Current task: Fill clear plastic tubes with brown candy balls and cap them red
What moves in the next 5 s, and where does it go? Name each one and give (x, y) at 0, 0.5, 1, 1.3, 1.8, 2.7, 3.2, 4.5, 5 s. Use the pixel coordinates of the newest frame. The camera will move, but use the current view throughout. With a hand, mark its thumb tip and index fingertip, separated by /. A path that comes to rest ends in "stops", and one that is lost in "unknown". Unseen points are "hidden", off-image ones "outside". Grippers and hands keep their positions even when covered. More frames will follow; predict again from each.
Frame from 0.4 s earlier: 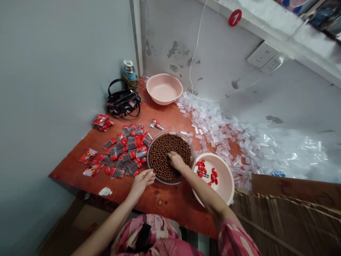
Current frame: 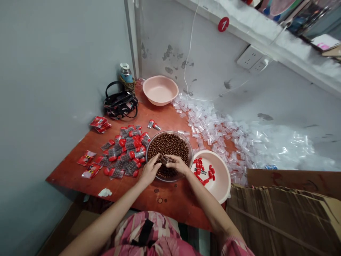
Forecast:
clear plastic candy tube: (163, 160) (170, 157) (172, 159) (161, 158) (168, 170) (181, 169) (177, 171) (174, 174) (152, 161)
red tube cap: hidden hidden hidden hidden hidden (186, 166) (181, 168) (177, 172) (155, 156)
left hand: (160, 164)/(160, 155) (170, 160)/(171, 156) (176, 162)/(177, 157) (173, 161)/(172, 157) (183, 169)/(181, 166) (192, 172)/(193, 169) (184, 174)/(187, 170) (186, 178)/(189, 173) (165, 161)/(163, 154)
right hand: (167, 165)/(164, 156) (178, 162)/(178, 153) (183, 164)/(180, 160) (183, 167)/(184, 158) (207, 162)/(205, 163) (200, 171)/(198, 167) (194, 178)/(190, 170) (195, 178)/(191, 177) (198, 165)/(191, 162)

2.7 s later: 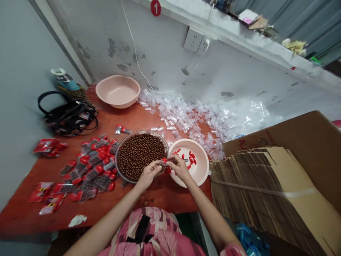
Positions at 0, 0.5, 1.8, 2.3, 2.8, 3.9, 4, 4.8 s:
clear plastic candy tube: (160, 166) (156, 169) (154, 173) (129, 168) (107, 168) (92, 205) stops
red tube cap: (165, 161) (160, 165) (157, 169) (131, 162) hidden (86, 213) stops
clear plastic candy tube: hidden hidden hidden hidden hidden (163, 153) (157, 153) (139, 163)
left hand: (161, 167)/(163, 163) (153, 171)/(157, 166) (155, 174)/(159, 169) (130, 165)/(129, 158) (113, 166)/(110, 158) (140, 177)/(141, 168) (138, 179)/(140, 171) (137, 166)/(139, 160)
right hand: (169, 162)/(168, 159) (162, 172)/(158, 165) (162, 171)/(158, 172) (165, 158)/(161, 156) (176, 136)/(179, 133) (168, 153)/(164, 151) (161, 153)/(157, 153) (142, 168)/(140, 163)

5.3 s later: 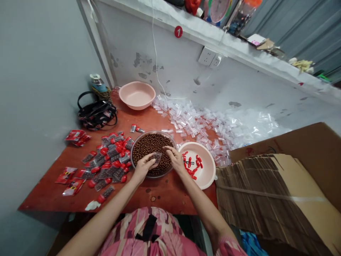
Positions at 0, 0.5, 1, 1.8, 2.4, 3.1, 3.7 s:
clear plastic candy tube: (156, 158) (157, 156) (170, 159) (174, 161) (166, 166) (161, 170) (164, 164)
red tube cap: hidden hidden hidden (182, 156) (175, 161) (165, 166) (167, 158)
left hand: (155, 159)/(156, 153) (156, 158)/(155, 154) (168, 158)/(168, 155) (173, 161)/(173, 157) (163, 167)/(166, 162) (161, 170)/(164, 165) (161, 161)/(163, 157)
right hand: (168, 151)/(165, 147) (179, 155)/(176, 151) (194, 160)/(192, 160) (181, 161)/(180, 153) (175, 164)/(175, 160) (165, 169)/(162, 166) (176, 160)/(174, 159)

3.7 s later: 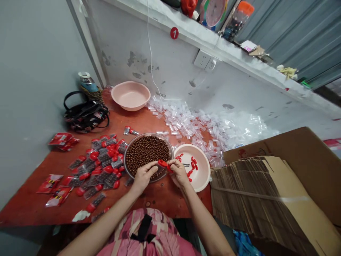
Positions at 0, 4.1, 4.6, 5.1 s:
clear plastic candy tube: (159, 169) hidden hidden (204, 225)
red tube cap: (163, 164) hidden hidden (208, 229)

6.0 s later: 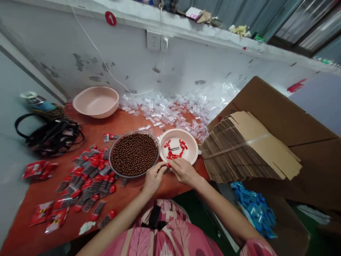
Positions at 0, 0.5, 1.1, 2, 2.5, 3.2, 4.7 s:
clear plastic candy tube: (165, 169) (157, 157) (149, 159) (135, 158) (91, 164) hidden hidden
red tube cap: (168, 165) (160, 151) (152, 155) (136, 151) hidden hidden hidden
clear plastic candy tube: hidden hidden hidden hidden hidden (147, 127) (138, 156)
left hand: (166, 167)/(169, 164) (155, 154)/(156, 150) (147, 159)/(149, 154) (130, 155)/(133, 152) (92, 165)/(86, 164) (119, 165)/(120, 163) (137, 157)/(137, 153)
right hand: (171, 169)/(166, 162) (171, 153)/(167, 149) (153, 152)/(149, 149) (146, 143)/(135, 153) (158, 126)/(158, 126) (150, 126)/(146, 123) (165, 138)/(162, 137)

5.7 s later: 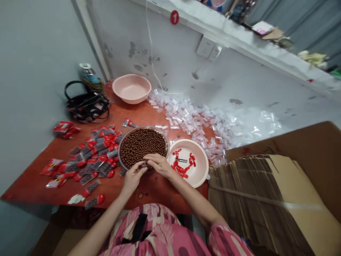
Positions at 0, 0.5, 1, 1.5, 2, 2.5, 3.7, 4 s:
clear plastic candy tube: (145, 165) (153, 164) (159, 162) (166, 163) (160, 170) (154, 169) (107, 143) hidden
red tube cap: hidden hidden (178, 156) (172, 161) (164, 168) (157, 164) hidden hidden
left hand: (146, 168)/(146, 162) (154, 166)/(154, 162) (158, 164)/(158, 159) (165, 165)/(167, 161) (160, 171)/(164, 167) (153, 168)/(155, 160) (109, 143)/(105, 138) (117, 152)/(115, 147)
right hand: (150, 162)/(144, 158) (182, 154)/(181, 156) (179, 157)/(180, 156) (173, 165)/(171, 159) (166, 173)/(163, 169) (171, 166)/(168, 161) (168, 128)/(167, 128) (164, 127)/(163, 127)

